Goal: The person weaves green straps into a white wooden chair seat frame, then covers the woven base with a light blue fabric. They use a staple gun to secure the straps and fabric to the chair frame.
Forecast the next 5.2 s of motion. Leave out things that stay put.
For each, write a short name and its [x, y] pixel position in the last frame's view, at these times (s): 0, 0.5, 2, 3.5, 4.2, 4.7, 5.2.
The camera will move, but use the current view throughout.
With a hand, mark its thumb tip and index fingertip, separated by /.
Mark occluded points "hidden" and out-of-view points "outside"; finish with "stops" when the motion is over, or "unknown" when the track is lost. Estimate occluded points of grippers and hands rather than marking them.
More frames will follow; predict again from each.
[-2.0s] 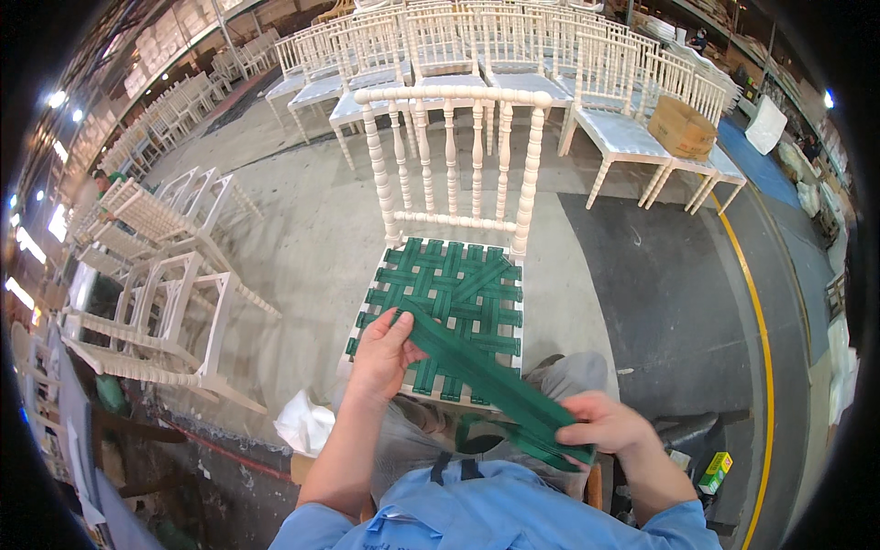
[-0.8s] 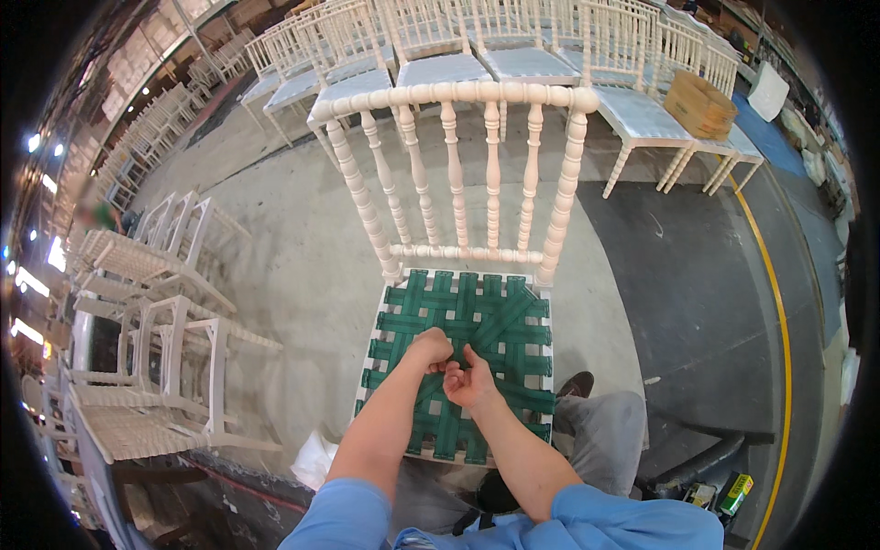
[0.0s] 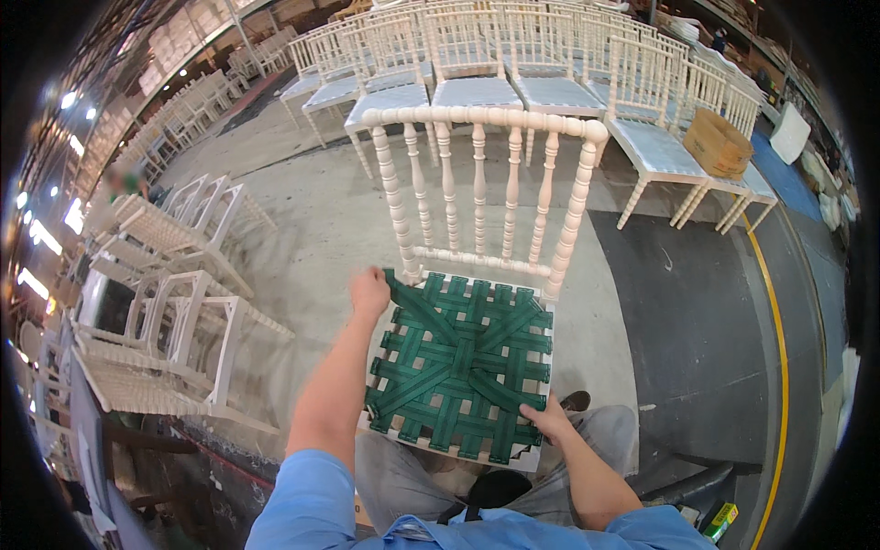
long green webbing strap: [467, 364] [482, 371] [474, 367] [452, 349] [450, 345] [515, 374] [513, 374]
left hand: [378, 273]/[376, 279] [382, 361]/[385, 361] [465, 361]/[472, 361] [432, 338]/[422, 321] [439, 334]/[427, 319] [426, 333]/[417, 318] [432, 336]/[419, 318]
right hand: [523, 402]/[540, 385] [525, 399]/[528, 398] [485, 366]/[473, 353] [433, 312]/[434, 308] [429, 306]/[432, 302] [663, 449]/[664, 447] [668, 531]/[678, 515]

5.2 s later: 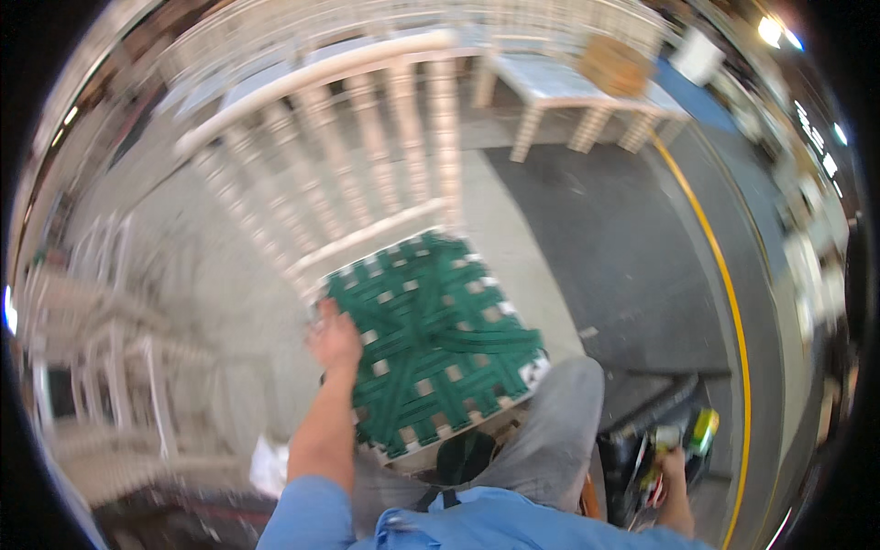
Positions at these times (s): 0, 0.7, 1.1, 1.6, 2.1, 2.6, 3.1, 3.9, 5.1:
white wooden chair with green woven seat: [392, 275] [392, 275] [392, 275] [392, 275] [392, 275] [392, 275] [392, 275] [356, 216] [346, 224]
long green webbing strap: [440, 338] [387, 343] [383, 343] [391, 347] [395, 346] [389, 346] [419, 305] [419, 305] [407, 318]
yellow pneumatic staple gun: [663, 454] [357, 306] [329, 292] [332, 295] [331, 303] [338, 295] [540, 281] [661, 457] hidden
left hand: [344, 316]/[327, 300] [351, 318]/[335, 302] [349, 315]/[332, 300] [350, 317]/[337, 303] [351, 321]/[342, 308] [348, 323]/[341, 308] [311, 291]/[307, 281] [398, 397]/[423, 356] [408, 354]/[408, 347]
right hand: [653, 455]/[657, 437] [367, 307]/[377, 298] [330, 294]/[345, 289] [328, 301]/[343, 295] [330, 308]/[345, 301] [333, 300]/[349, 292] [531, 274]/[540, 275] [666, 433]/[656, 439] [420, 329]/[432, 316]

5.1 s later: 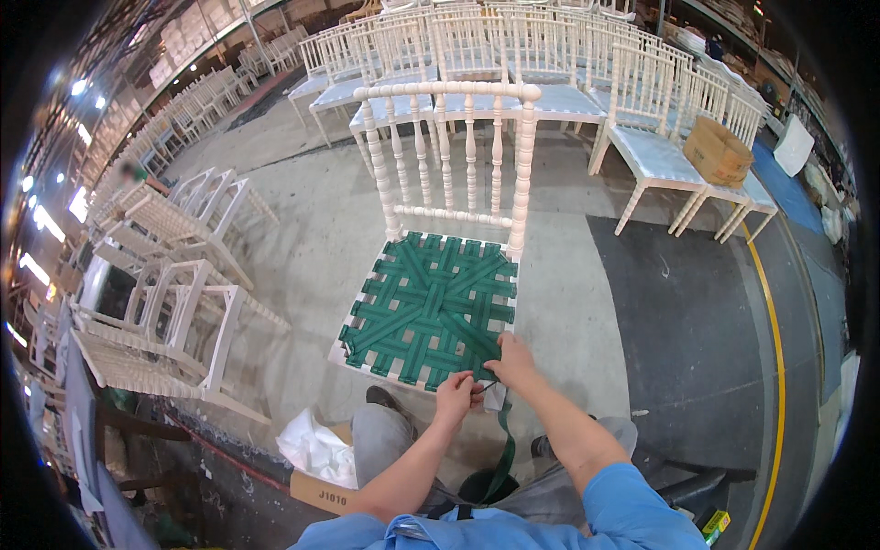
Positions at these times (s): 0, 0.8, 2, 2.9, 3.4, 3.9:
white wooden chair with green woven seat: [447, 254] [447, 254] [453, 259] [453, 272] [458, 259] [458, 259]
long green webbing strap: [478, 344] [484, 357] [481, 367] [453, 386] [458, 375] [454, 372]
left hand: [469, 376]/[471, 372] [494, 369]/[506, 376] [490, 417]/[487, 365] [457, 421]/[463, 381] [466, 437]/[457, 420] [481, 424]/[467, 431]
right hand: [486, 359]/[501, 352] [478, 333]/[473, 350] [507, 410]/[506, 429] [469, 437]/[472, 455] [467, 430]/[472, 423] [467, 433]/[472, 435]

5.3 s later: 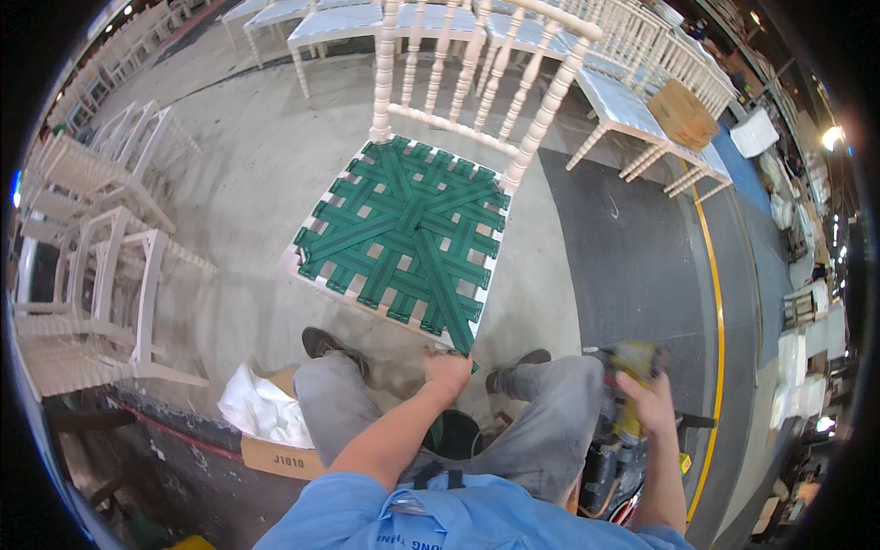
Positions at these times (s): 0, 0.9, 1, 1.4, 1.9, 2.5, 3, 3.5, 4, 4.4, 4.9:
white wooden chair with green woven seat: [437, 170] [437, 170] [437, 170] [437, 170] [437, 170] [437, 170] [437, 170] [464, 179] [445, 165] [443, 169] [432, 169]
long green webbing strap: [447, 302] [456, 289] [455, 288] [452, 291] [445, 295] [446, 302] [441, 305] [454, 322] [425, 325] [432, 328] [435, 332]
yellow pneumatic staple gun: [635, 388] [495, 347] [495, 346] [518, 333] [514, 338] [496, 335] [496, 336] [677, 454] [621, 476] [626, 483] [626, 483]
red-handled scissors: hidden hidden hidden hidden hidden hidden hidden [648, 517] [648, 517] [641, 514] [678, 484]
left hand: [471, 356]/[457, 354] [480, 367]/[466, 363] [480, 366]/[467, 362] [480, 359]/[471, 373] [448, 284]/[454, 291] [447, 281]/[458, 288] [444, 282]/[455, 288] [451, 331]/[446, 319] [436, 332]/[422, 310] [442, 336]/[428, 313] [451, 317]/[450, 318]
right hand: [618, 381]/[620, 366] [468, 339]/[481, 342] [467, 339]/[480, 342] [493, 325]/[499, 329] [489, 330]/[498, 332] [468, 326]/[482, 331] [475, 331]/[485, 336] [676, 430]/[671, 431] [629, 478]/[625, 482] [608, 521]/[625, 517] [642, 489]/[660, 476]

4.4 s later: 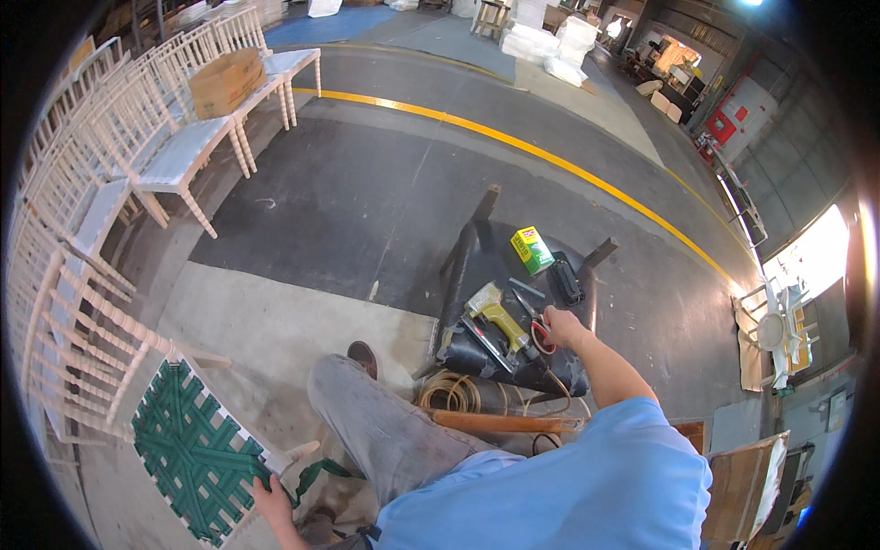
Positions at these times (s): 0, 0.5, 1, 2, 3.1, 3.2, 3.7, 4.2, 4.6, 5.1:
white wooden chair with green woven seat: [159, 396] [160, 402] [167, 398] [167, 398] [189, 410] stops
long green webbing strap: [268, 474] [267, 478] [259, 485] [256, 444] stops
red-handled scissors: [538, 326] [480, 322] [243, 445] [542, 337] hidden hidden hidden hidden hidden hidden
left hand: [271, 474]/[255, 473] [251, 468]/[256, 464] [231, 473]/[239, 471] [273, 502]/[285, 497] [306, 505]/[310, 491] outside/[312, 544] outside outside outside outside
right hand: [543, 344]/[549, 321] [498, 327]/[496, 297] [279, 424]/[261, 420] [527, 339]/[535, 316] [286, 464]/[265, 457] [282, 473]/[269, 467] unknown

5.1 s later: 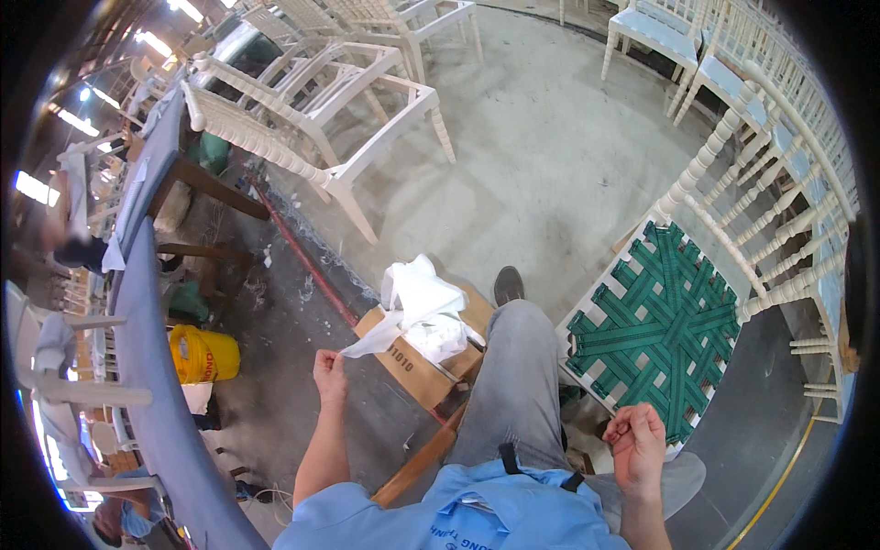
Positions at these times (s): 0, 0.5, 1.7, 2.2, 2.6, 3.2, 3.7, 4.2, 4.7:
thin pale blue-white fabric sheet: [406, 305] [381, 328] [737, 183] [769, 206] [780, 303] [702, 264] [645, 279] [663, 319] [690, 340]
left hand: [339, 347]/[336, 350] [349, 298]/[342, 299] [673, 3]/outside [687, 25]/outside [771, 155]/[761, 141] [568, 98]/[573, 92] [580, 404]/[583, 397] [634, 422]/[640, 412] [657, 415]/[678, 393]
right hand: [643, 407]/[631, 420] [597, 410]/[600, 397] unknown

